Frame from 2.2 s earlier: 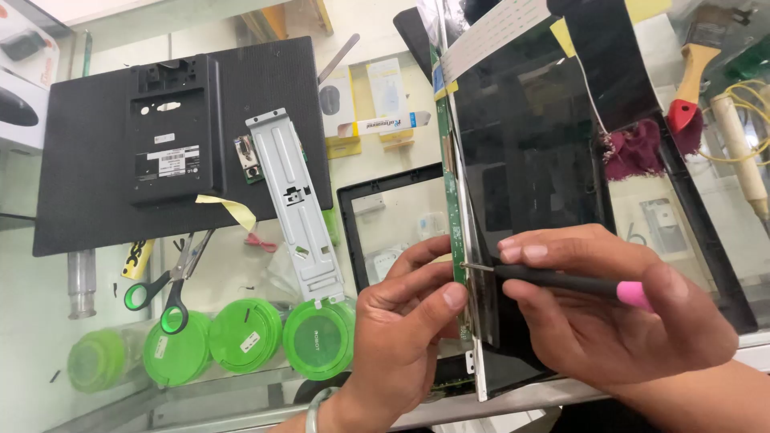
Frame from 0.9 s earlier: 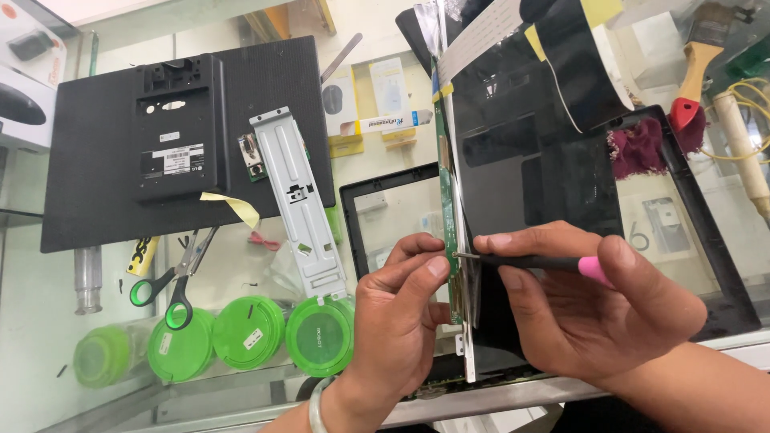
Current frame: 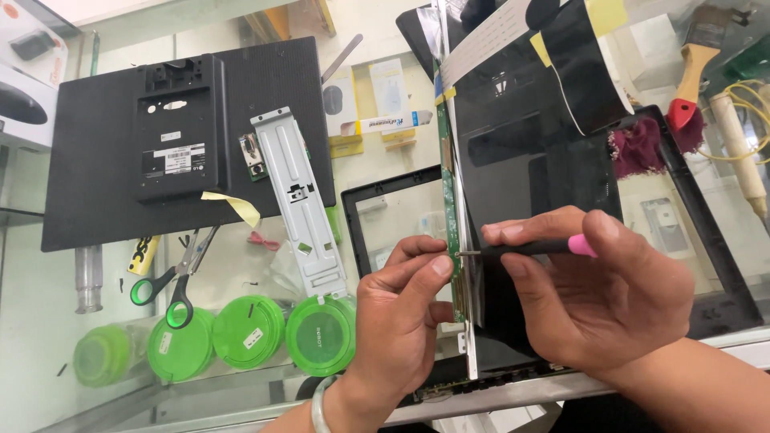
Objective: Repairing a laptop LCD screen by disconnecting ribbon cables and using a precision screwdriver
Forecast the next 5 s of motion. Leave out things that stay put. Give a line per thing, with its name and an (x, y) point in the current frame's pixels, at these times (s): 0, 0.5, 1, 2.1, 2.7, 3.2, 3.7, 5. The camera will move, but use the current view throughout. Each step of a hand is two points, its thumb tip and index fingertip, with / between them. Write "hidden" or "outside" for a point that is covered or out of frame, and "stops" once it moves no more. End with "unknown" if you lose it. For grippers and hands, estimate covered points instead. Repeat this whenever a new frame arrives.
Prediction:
black precision screwdriver with pink cap: (532, 248) (530, 265) (527, 262) (535, 259) (530, 272) (533, 262) (524, 265) (600, 273)
left hand: (445, 261)/(458, 262) (447, 265)/(459, 262) (447, 264)/(461, 261) (444, 262)/(456, 270) (449, 266)/(452, 272) (450, 264)/(453, 271) (446, 265)/(451, 271) (441, 265)/(433, 217)
right hand: (516, 260)/(591, 217) (499, 264)/(591, 247) (506, 261)/(579, 243) (522, 272)/(613, 237) (513, 281)/(608, 259) (504, 267)/(604, 238) (497, 271)/(587, 244) (580, 281)/(710, 268)

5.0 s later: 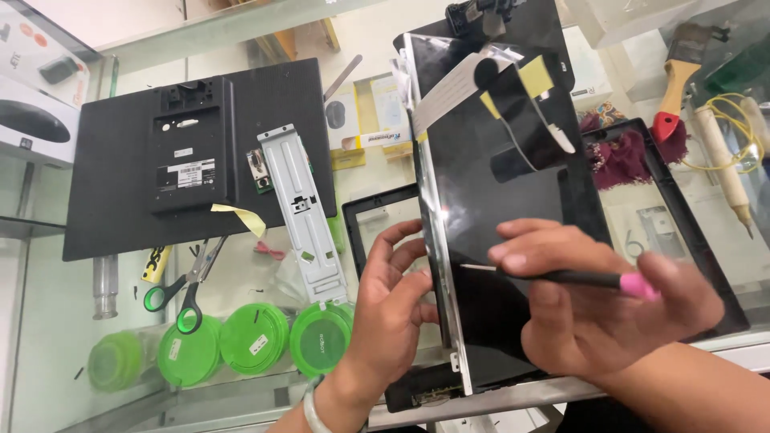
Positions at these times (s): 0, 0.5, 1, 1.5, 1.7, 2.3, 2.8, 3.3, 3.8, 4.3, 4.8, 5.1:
black LCD panel with green circuit board and ribbon cable: (511, 204) (513, 233) (518, 229) (523, 231) (522, 233) (513, 255) (375, 161) (377, 166) (390, 174) stops
black precision screwdriver with pink cap: (565, 277) (566, 189) (578, 190) (583, 194) (584, 194) outside outside outside (613, 148) (488, 239) (485, 224) (483, 227)
left hand: (433, 272)/(427, 226) (448, 256)/(421, 212) (453, 258)/(425, 202) (461, 268)/(460, 270) (458, 270)/(461, 269) (453, 295)/(469, 270) (313, 238)/(334, 219) (356, 217)/(384, 234) (389, 220)/(379, 265) (412, 229)/(432, 264) (428, 254)/(439, 234) (432, 254)/(445, 237)
right hand: (552, 284)/(652, 270) (575, 184)/(632, 139) (588, 183)/(637, 131) (591, 188)/(639, 131) (594, 189)/(644, 130) outside outside outside (608, 150)/(688, 59) (483, 250)/(499, 207) (485, 241)/(513, 194) (482, 240)/(500, 198)

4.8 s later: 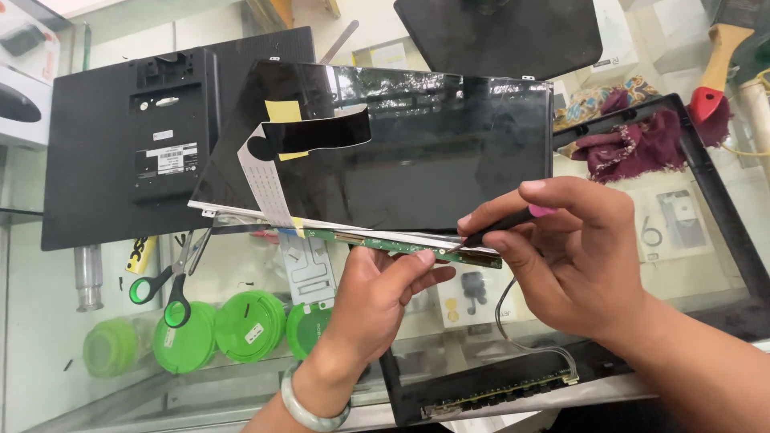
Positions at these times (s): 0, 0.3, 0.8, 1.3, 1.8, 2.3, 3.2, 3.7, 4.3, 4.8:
black LCD panel with green circuit board and ribbon cable: (391, 156) (393, 157) (393, 160) (393, 159) (394, 158) (393, 160) (393, 162) (378, 165) (424, 127) (422, 127)
black precision screwdriver with pink cap: (499, 225) (496, 227) (493, 224) (487, 218) (481, 228) (480, 232) (681, 286) (519, 257) (715, 147) (713, 147)
left hand: (431, 252)/(444, 229) (436, 252)/(451, 232) (436, 254)/(449, 236) (436, 253)/(449, 239) (438, 256)/(451, 252) (438, 255)/(455, 242) (427, 254)/(448, 260) (400, 247)/(410, 254) (440, 290)/(417, 236) (449, 288)/(437, 240)
right hand: (498, 243)/(534, 192) (493, 241)/(517, 195) (494, 239)/(521, 189) (493, 229)/(507, 166) (479, 246)/(496, 195) (472, 250)/(494, 200) (627, 232)/(629, 245) (516, 262)/(499, 229) (623, 119)/(652, 127) (620, 123)/(658, 126)

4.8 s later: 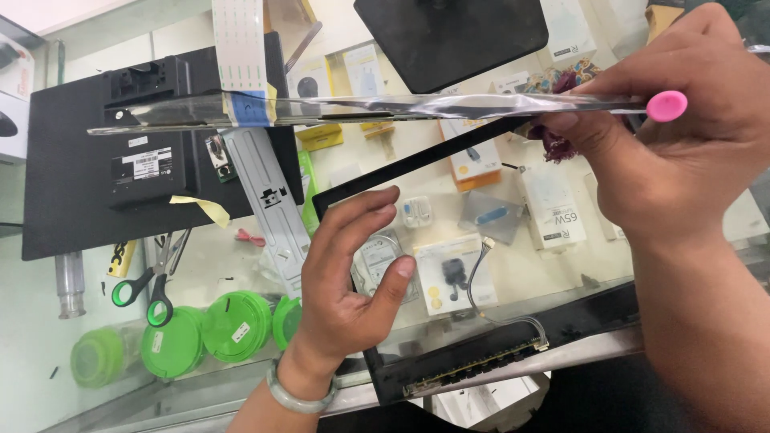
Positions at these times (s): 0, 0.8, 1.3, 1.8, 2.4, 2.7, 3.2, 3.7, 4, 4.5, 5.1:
black LCD panel with green circuit board and ribbon cable: (373, 111) (344, 162) (343, 160) (347, 158) (345, 155) (346, 159) (344, 161) (345, 159) (355, 156) (352, 159) (346, 162)
black precision screwdriver with pink cap: (628, 108) (467, 250) (450, 235) (462, 239) (470, 259) (450, 251) (437, 232) (431, 231) (421, 228) (422, 232) (427, 226)
left hand: (406, 259)/(392, 215) (391, 242)/(417, 234) (384, 228)/(407, 225) (388, 224)/(397, 229) (386, 220)/(395, 247) (386, 220)/(395, 244) (385, 220)/(403, 236) (385, 220)/(403, 229) (394, 225)/(417, 233) (396, 225)/(423, 238) (395, 228)/(417, 224)
right hand: (548, 94)/(581, 94) (434, 232)/(448, 241) (439, 226)/(432, 218) (462, 231)/(425, 184) (471, 269)/(560, 184) (454, 254)/(465, 225) (441, 241)/(446, 194) (430, 249)/(441, 190) (411, 234)/(415, 190) (410, 246)/(423, 198) (412, 233)/(426, 190)

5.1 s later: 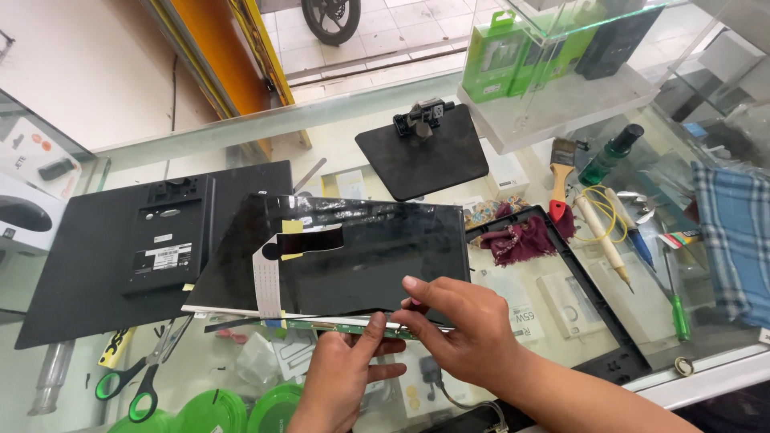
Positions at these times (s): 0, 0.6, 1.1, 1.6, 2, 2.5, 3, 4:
left hand: (381, 317)/(399, 315) (379, 319)/(394, 318) (378, 320)/(390, 337) (380, 320)/(391, 341) (383, 318)/(401, 331) (384, 321)/(400, 332) (392, 329)/(407, 325) (387, 330)/(401, 332)
right hand: (398, 317)/(409, 282) (404, 312)/(409, 280) (409, 316)/(411, 282) (414, 315)/(414, 280) (400, 327)/(409, 285) (399, 322)/(399, 288) (404, 316)/(399, 283) (400, 321)/(395, 293)

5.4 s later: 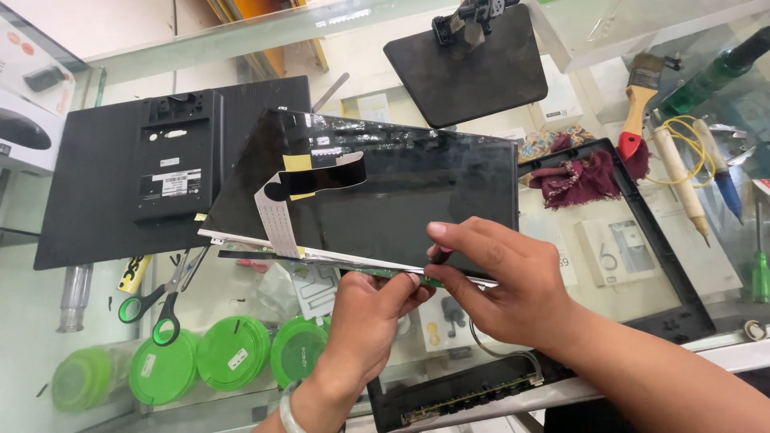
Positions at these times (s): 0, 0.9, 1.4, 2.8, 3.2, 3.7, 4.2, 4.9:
black LCD panel with green circuit board and ribbon cable: (375, 195) (385, 191) (390, 195) (394, 200) (392, 204) (396, 198) (390, 197) (383, 198)
black precision screwdriver with pink cap: (439, 257) (453, 261) (462, 282) (460, 274) (463, 287) (469, 277) (453, 267) (452, 277)
left hand: (415, 277)/(426, 287) (427, 292)/(407, 271) (410, 269)/(400, 273) (441, 289)/(391, 287) (436, 287)/(393, 281) (425, 289)/(401, 280) (420, 283)/(400, 283) (415, 283)/(396, 280)
right hand: (432, 264)/(437, 229) (453, 251)/(448, 220) (458, 282)/(447, 263) (454, 261)/(441, 243) (455, 286)/(445, 274) (452, 283)/(446, 259) (435, 272)/(431, 245) (438, 277)/(428, 257)

